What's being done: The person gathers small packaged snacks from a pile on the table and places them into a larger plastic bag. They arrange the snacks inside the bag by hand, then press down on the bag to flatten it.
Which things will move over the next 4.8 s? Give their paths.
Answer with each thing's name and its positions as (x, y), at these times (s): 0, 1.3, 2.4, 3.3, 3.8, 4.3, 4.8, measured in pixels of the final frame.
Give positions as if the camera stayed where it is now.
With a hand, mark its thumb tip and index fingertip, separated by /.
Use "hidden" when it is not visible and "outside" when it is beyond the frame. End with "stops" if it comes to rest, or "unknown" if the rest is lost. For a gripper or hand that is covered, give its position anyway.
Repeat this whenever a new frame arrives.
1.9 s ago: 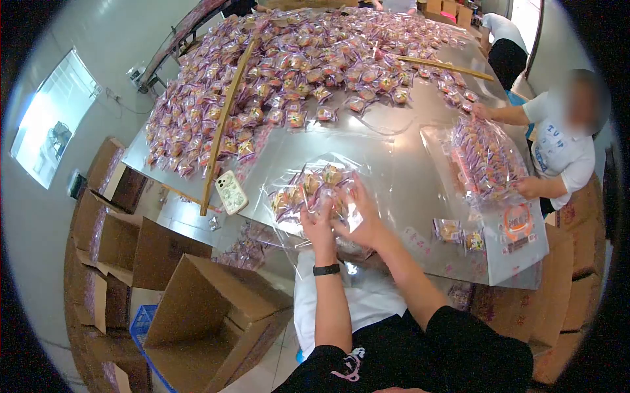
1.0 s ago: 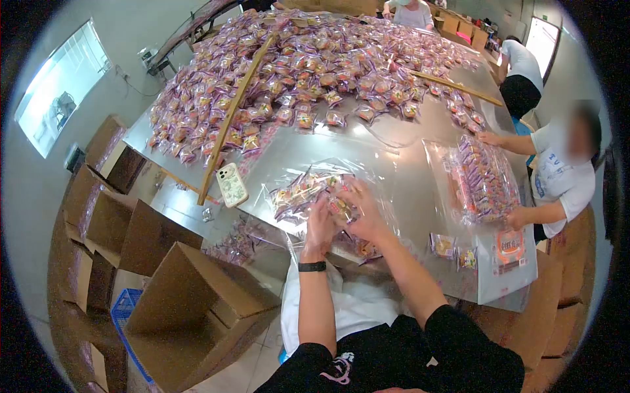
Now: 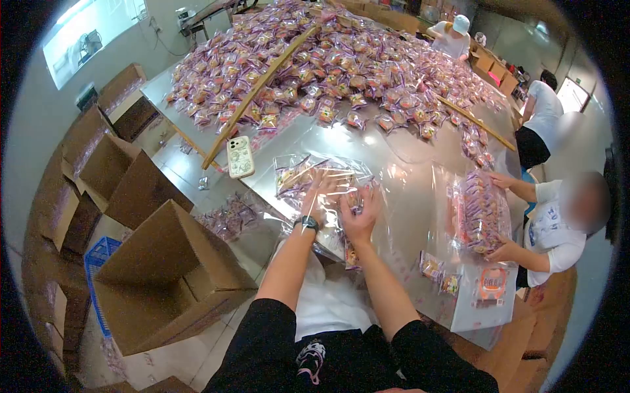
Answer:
left hand: (335, 196)/(345, 176) (331, 184)/(327, 163) (338, 191)/(337, 167) (329, 178)/(330, 160) (335, 182)/(345, 160) (335, 177)/(333, 171) (344, 198)/(339, 189)
right hand: (344, 200)/(360, 187) (336, 180)/(354, 161) (348, 191)/(352, 164) (346, 186)/(351, 163) (347, 189)/(355, 166) (341, 183)/(353, 170) (355, 181)/(361, 173)

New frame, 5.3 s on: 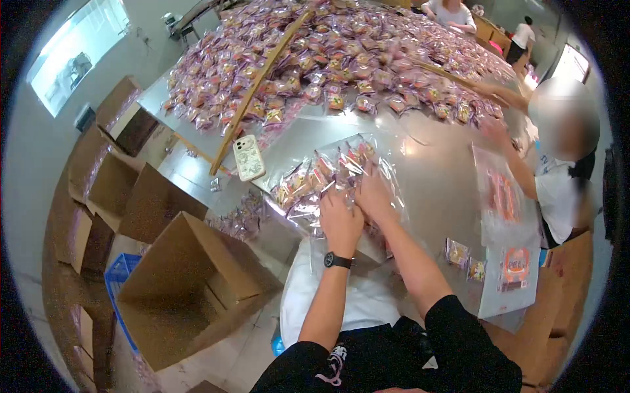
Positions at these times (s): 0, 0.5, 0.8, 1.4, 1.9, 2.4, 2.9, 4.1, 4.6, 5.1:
large clear plastic bag: (340, 196) (330, 201) (331, 198) (325, 197) (322, 204) (323, 198) (326, 194) stops
left hand: (353, 204)/(337, 189) (320, 193)/(310, 173) (312, 188)/(307, 174) (306, 190)/(288, 169) (292, 257)/(291, 256) (274, 201)/(267, 194) (274, 197)/(269, 192) (276, 185)/(259, 179) (277, 203)/(267, 196) (277, 189)/(259, 179)
right hand: (360, 185)/(369, 159) (330, 193)/(317, 166) (333, 183)/(315, 165) (307, 187)/(301, 172) (296, 208)/(293, 186) (287, 199)/(285, 182) (287, 199)/(279, 184) (292, 200)/(280, 177) (284, 206)/(288, 183) (290, 200)/(286, 181)

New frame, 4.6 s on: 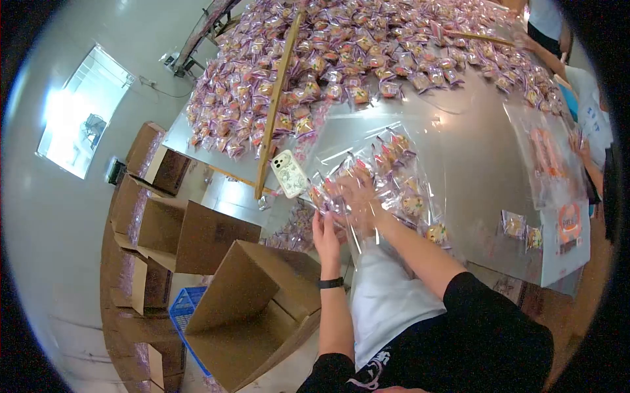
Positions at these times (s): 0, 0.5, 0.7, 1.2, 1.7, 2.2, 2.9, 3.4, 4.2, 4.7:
bunch of purple-edged snack packets: (362, 172) (365, 170) (366, 167) (374, 161) (373, 163) (372, 163) (367, 165) (368, 163) (363, 163) (359, 163)
left hand: (329, 214)/(318, 208) (326, 200)/(306, 194) (328, 198)/(308, 191) (331, 190)/(316, 185) (345, 206)/(331, 199) (350, 235)/(341, 222) (356, 247)/(352, 241) (352, 255)/(342, 247) (354, 260)/(342, 249) (356, 261)/(345, 248)
right hand: (337, 215)/(335, 191) (341, 207)/(332, 190) (340, 208)/(334, 193) (346, 207)/(334, 194) (348, 201)/(340, 181) (336, 202)/(339, 179) (330, 190)/(323, 178) (337, 189)/(336, 162) (362, 181)/(359, 158) (349, 178)/(347, 163)

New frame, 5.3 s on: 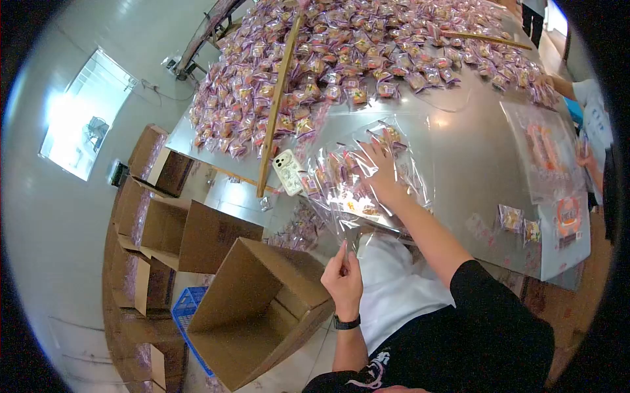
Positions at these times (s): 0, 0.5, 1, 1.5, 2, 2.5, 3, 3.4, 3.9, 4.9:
left hand: (352, 256)/(343, 241) (350, 256)/(344, 245) (348, 257)/(342, 246) (347, 257)/(341, 248) (346, 257)/(339, 249) (347, 259)/(341, 251) (346, 258)/(340, 250) (343, 257)/(336, 250) (324, 260)/(317, 257) (400, 166)/(388, 146)
right hand: (361, 165)/(357, 150) (350, 162)/(349, 149) (343, 179)/(339, 154) (344, 176)/(333, 161) (354, 174)/(348, 147) (362, 163)/(361, 146) (368, 163)/(360, 142) (366, 178)/(369, 150) (360, 171)/(378, 142) (405, 191)/(413, 195)

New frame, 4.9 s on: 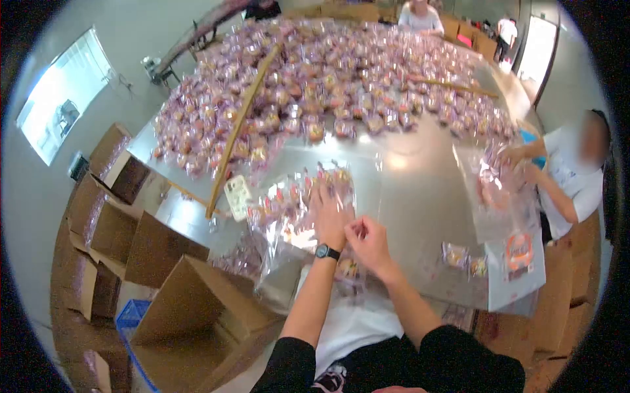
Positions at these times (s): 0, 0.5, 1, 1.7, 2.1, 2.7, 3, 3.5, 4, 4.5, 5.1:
large clear plastic bag: (303, 221) (305, 227) (315, 218) (313, 218) (314, 212) (314, 213) (316, 213) (315, 215) (313, 214) stops
left hand: (344, 203)/(334, 183) (351, 193)/(338, 179) (345, 173)/(344, 167) (341, 183)/(344, 166) (339, 181)/(337, 168) (331, 194)/(317, 175) (326, 190)/(322, 171) (342, 180)/(335, 161) (345, 178)/(336, 164) (319, 196)/(308, 176) (320, 211)/(309, 205)
right hand: (346, 227)/(353, 231) (351, 235)/(356, 236) (375, 211)/(382, 209) (342, 277)/(336, 252) (339, 269)/(339, 244) (336, 258)/(337, 224) (339, 261)/(339, 231) stops

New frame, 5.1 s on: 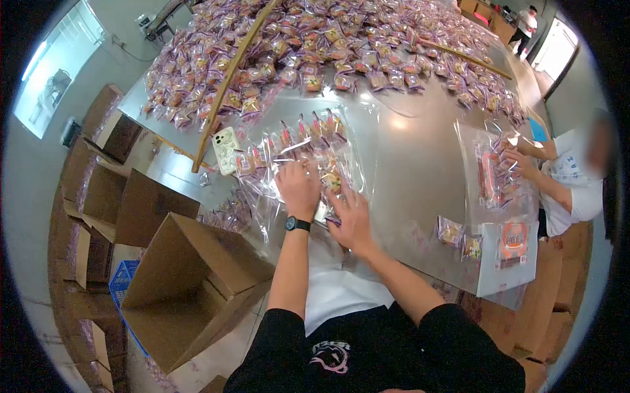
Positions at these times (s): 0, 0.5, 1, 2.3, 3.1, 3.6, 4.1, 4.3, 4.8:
left hand: (312, 167)/(300, 160) (298, 161)/(286, 153) (323, 189)/(306, 176) (295, 158)/(273, 155) (301, 141)/(281, 132) (302, 136)/(287, 125) (297, 148)/(284, 125) (289, 146)/(280, 125) (290, 145)/(285, 134)
right hand: (331, 221)/(330, 190) (330, 222)/(330, 190) (335, 210)/(349, 175) (343, 193)/(334, 180) (309, 151)/(302, 129) (312, 133)/(311, 117) (302, 146)/(298, 125) (304, 145)/(301, 123) (306, 142)/(301, 124)

